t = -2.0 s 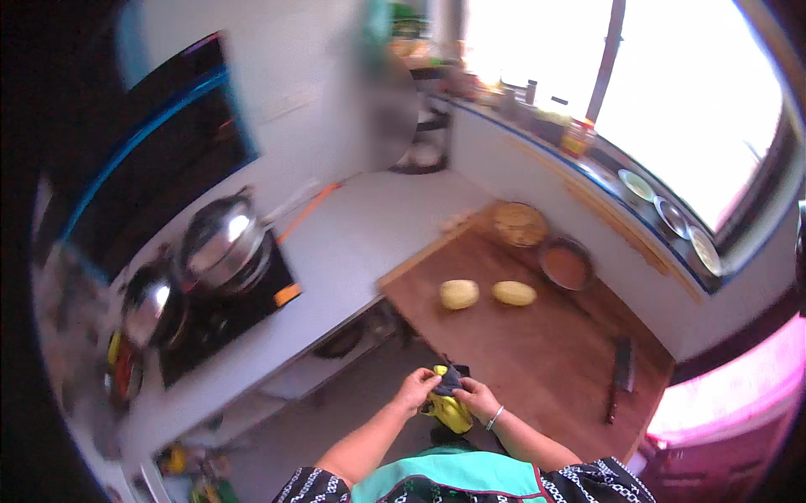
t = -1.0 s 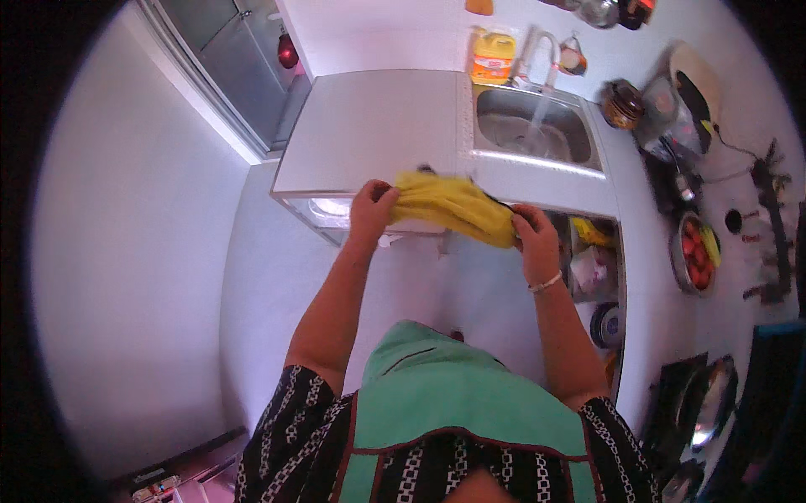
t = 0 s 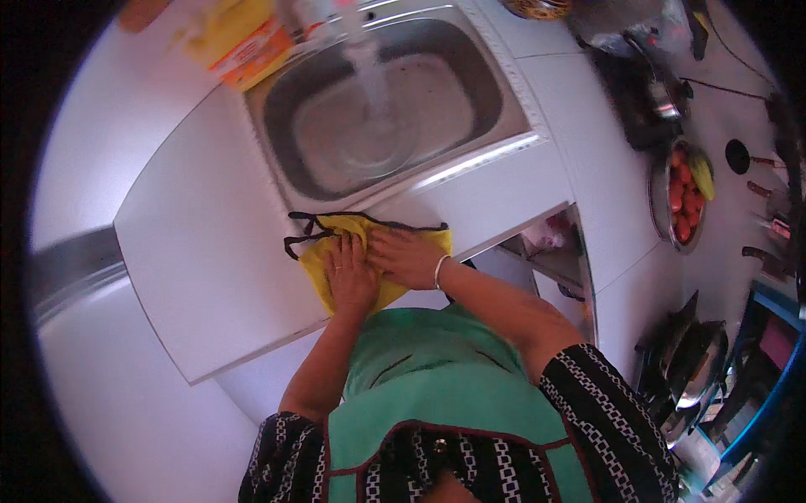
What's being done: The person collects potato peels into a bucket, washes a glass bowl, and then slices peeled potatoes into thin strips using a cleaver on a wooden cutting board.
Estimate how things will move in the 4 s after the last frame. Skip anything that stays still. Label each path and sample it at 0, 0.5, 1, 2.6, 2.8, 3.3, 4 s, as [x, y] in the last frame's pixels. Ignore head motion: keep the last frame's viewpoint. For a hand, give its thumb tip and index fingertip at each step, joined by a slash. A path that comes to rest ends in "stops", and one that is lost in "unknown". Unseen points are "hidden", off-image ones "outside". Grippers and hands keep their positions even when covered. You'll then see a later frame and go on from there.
yellow cleaning cloth: [368, 258] [547, 140] [540, 71] [291, 288] [367, 287] [479, 58] [435, 25]
left hand: [368, 262]/[354, 234] [550, 149]/[548, 122] [540, 73]/[530, 49] [296, 296]/[286, 282] [370, 290]/[367, 275] [478, 74]/[468, 73] [458, 36]/[448, 27]
right hand: [387, 275]/[370, 254] [552, 168]/[551, 145] [548, 83]/[545, 67] [310, 297]/[298, 288] [395, 279]/[389, 270] [473, 33]/[468, 25] [446, 21]/[435, 12]

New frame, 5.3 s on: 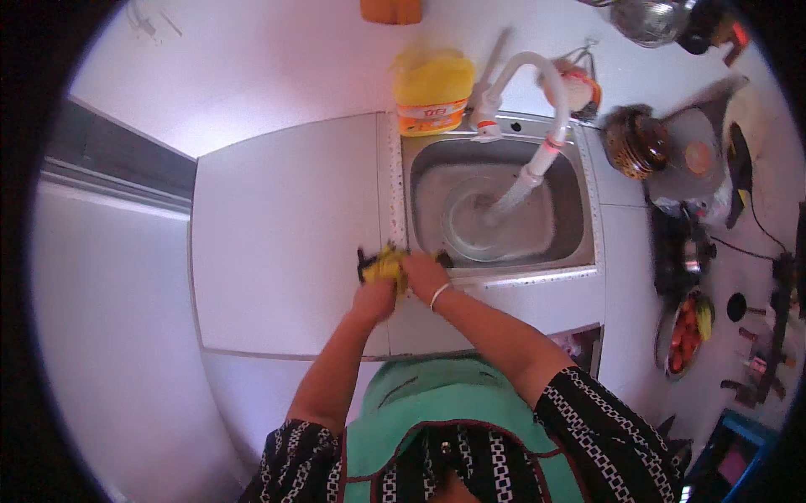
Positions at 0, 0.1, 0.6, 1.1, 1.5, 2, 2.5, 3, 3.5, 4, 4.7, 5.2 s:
yellow cleaning cloth: [388, 268] [384, 301] [343, 285] stops
left hand: [393, 292]/[389, 289] [386, 319]/[382, 316] [398, 295]/[390, 277] [475, 294]/[469, 278] [442, 286]/[435, 272] [447, 282]/[440, 270] [455, 290]/[448, 279] stops
right hand: [409, 269]/[406, 262] [402, 297]/[398, 287] [479, 309]/[472, 297] [565, 304]/[558, 297] [552, 290]/[543, 284] [544, 262]/[540, 252] [539, 281]/[536, 270] stops

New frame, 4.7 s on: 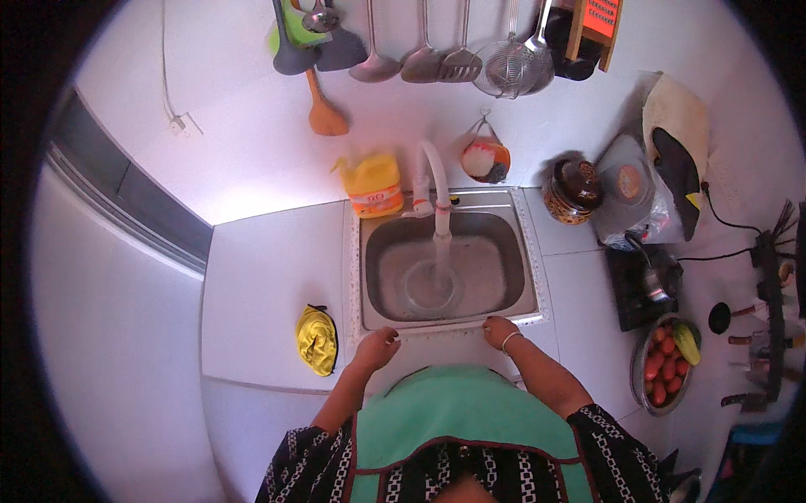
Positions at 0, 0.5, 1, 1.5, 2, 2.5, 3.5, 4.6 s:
left hand: [398, 343]/[393, 336] [399, 343]/[394, 335] [398, 342]/[393, 334] [398, 339]/[394, 332] [396, 327]/[393, 320] [404, 250]/[400, 242] [414, 238]/[411, 232] [401, 248]/[392, 240]
right hand: [486, 331]/[486, 329] [486, 332]/[485, 329] [487, 332]/[486, 329] [488, 330]/[486, 328] [481, 288]/[477, 282] [468, 220]/[461, 217] [449, 227]/[443, 220] [470, 262]/[470, 261]

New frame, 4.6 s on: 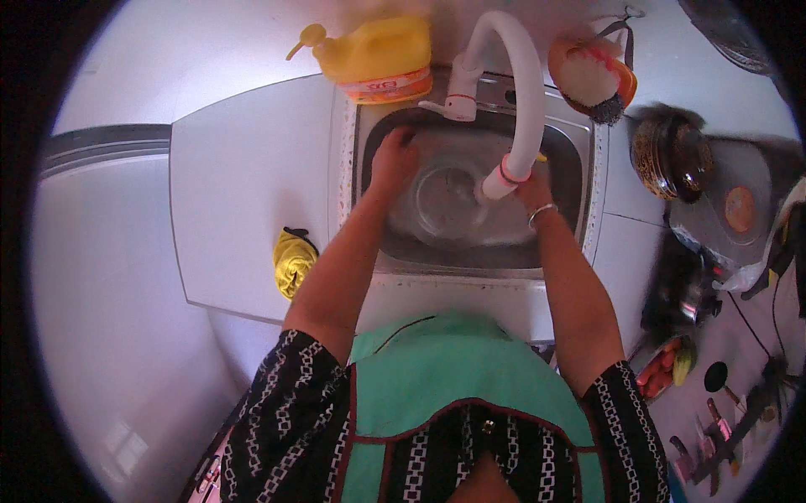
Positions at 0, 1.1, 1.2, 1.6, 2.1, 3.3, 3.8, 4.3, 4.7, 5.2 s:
clear glass bowl: [456, 199] [511, 316] [516, 337] [578, 400] [544, 460] [452, 497] outside stops
left hand: [417, 149]/[405, 133] [481, 270]/[487, 243] [489, 287]/[497, 259] [576, 336]/[581, 338] [563, 429]/[556, 432] [464, 485]/[464, 481] [510, 479]/[511, 475] [599, 382]/[601, 375] [611, 264]/[606, 256] [575, 181]/[570, 174]
right hand: [508, 177]/[508, 172] [565, 301]/[568, 285] [551, 327]/[561, 316] [557, 407]/[559, 402] [512, 461]/[510, 459] [428, 484]/[426, 481] [493, 491]/[496, 490] [596, 391]/[598, 383] [617, 263]/[613, 255] [582, 165]/[581, 159]

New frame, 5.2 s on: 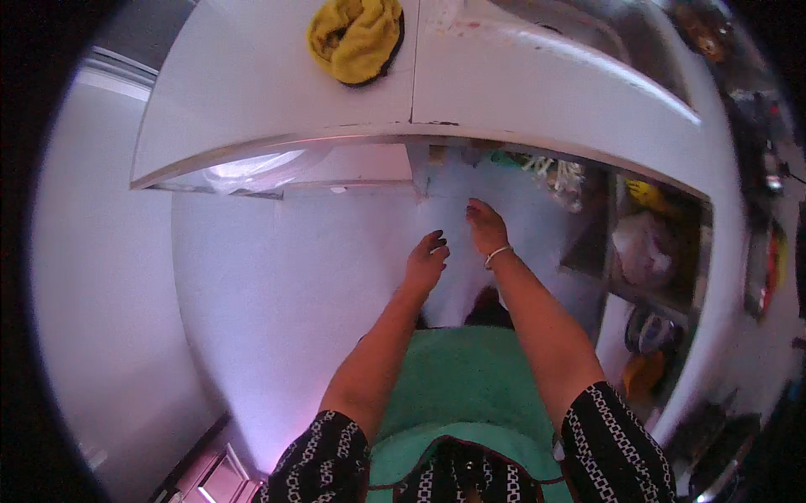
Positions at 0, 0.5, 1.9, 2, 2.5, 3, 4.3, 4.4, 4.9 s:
wooden cutting board: [436, 156] [426, 114] [451, 206] [451, 224] [537, 487] outside outside outside outside
left hand: [445, 250]/[440, 236] [428, 205]/[423, 193] [446, 197]/[433, 183] [443, 196]/[428, 184] [526, 399]/[514, 388] outside outside outside outside
right hand: [468, 211]/[468, 201] [419, 140]/[425, 128] [455, 261]/[464, 238] [460, 269]/[470, 247] [506, 501]/[527, 486] outside outside outside outside

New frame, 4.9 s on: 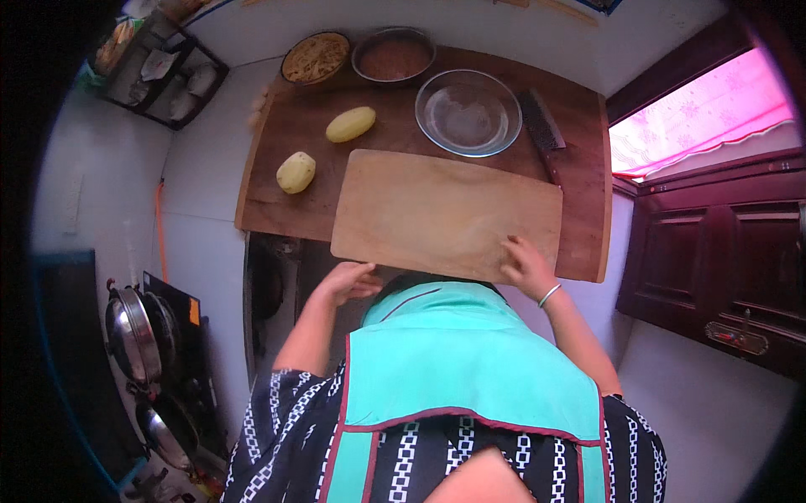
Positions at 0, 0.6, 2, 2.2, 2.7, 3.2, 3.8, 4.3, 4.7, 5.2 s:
clear glass bowl: [469, 113] [470, 109] [514, 68] stops
wooden cutting board: [447, 214] [471, 196] stops
cleaver: [543, 127] [543, 127] [547, 137] [577, 154] [658, 159] [549, 167] [538, 188] [505, 194] [527, 214] [521, 211]
long peeled potato: [350, 123] [350, 123] [350, 123] [350, 123] [364, 121] [391, 129] [522, 234] [506, 226] [516, 232] [518, 236]
left hand: [375, 255]/[380, 261] [426, 140]/[419, 126] [483, 166]/[480, 148] [484, 164]/[484, 147] [345, 128]/[348, 105] [383, 140]/[376, 108] [514, 233]/[537, 212] [506, 238]/[518, 221] [511, 245]/[529, 228] [516, 250]/[532, 232]
right hand: [505, 267]/[503, 238] [498, 151]/[497, 145] [571, 200]/[581, 189] [587, 206]/[596, 207] [611, 202]/[615, 199] [551, 215]/[553, 208] [570, 232]/[565, 212] [542, 228]/[540, 216] [571, 265]/[569, 253] [559, 251]/[558, 243]

